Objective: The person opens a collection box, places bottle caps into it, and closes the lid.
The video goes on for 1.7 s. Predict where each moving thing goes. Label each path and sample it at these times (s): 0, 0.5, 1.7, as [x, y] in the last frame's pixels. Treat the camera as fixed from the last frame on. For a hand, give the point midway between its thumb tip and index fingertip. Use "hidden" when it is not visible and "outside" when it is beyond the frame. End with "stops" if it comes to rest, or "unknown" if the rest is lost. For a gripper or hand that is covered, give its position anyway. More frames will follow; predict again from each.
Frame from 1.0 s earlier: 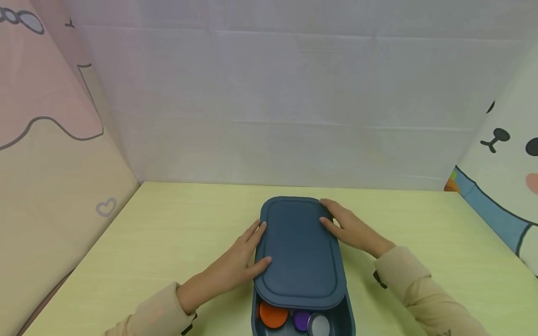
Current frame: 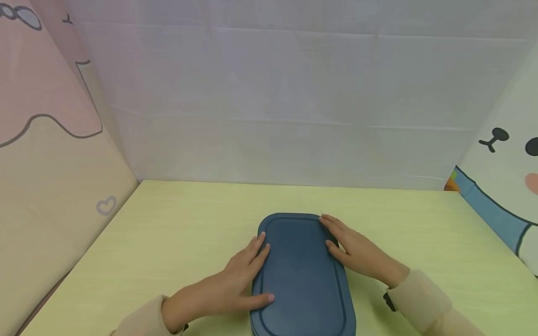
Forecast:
right hand: [322, 230] [323, 236] [333, 237]

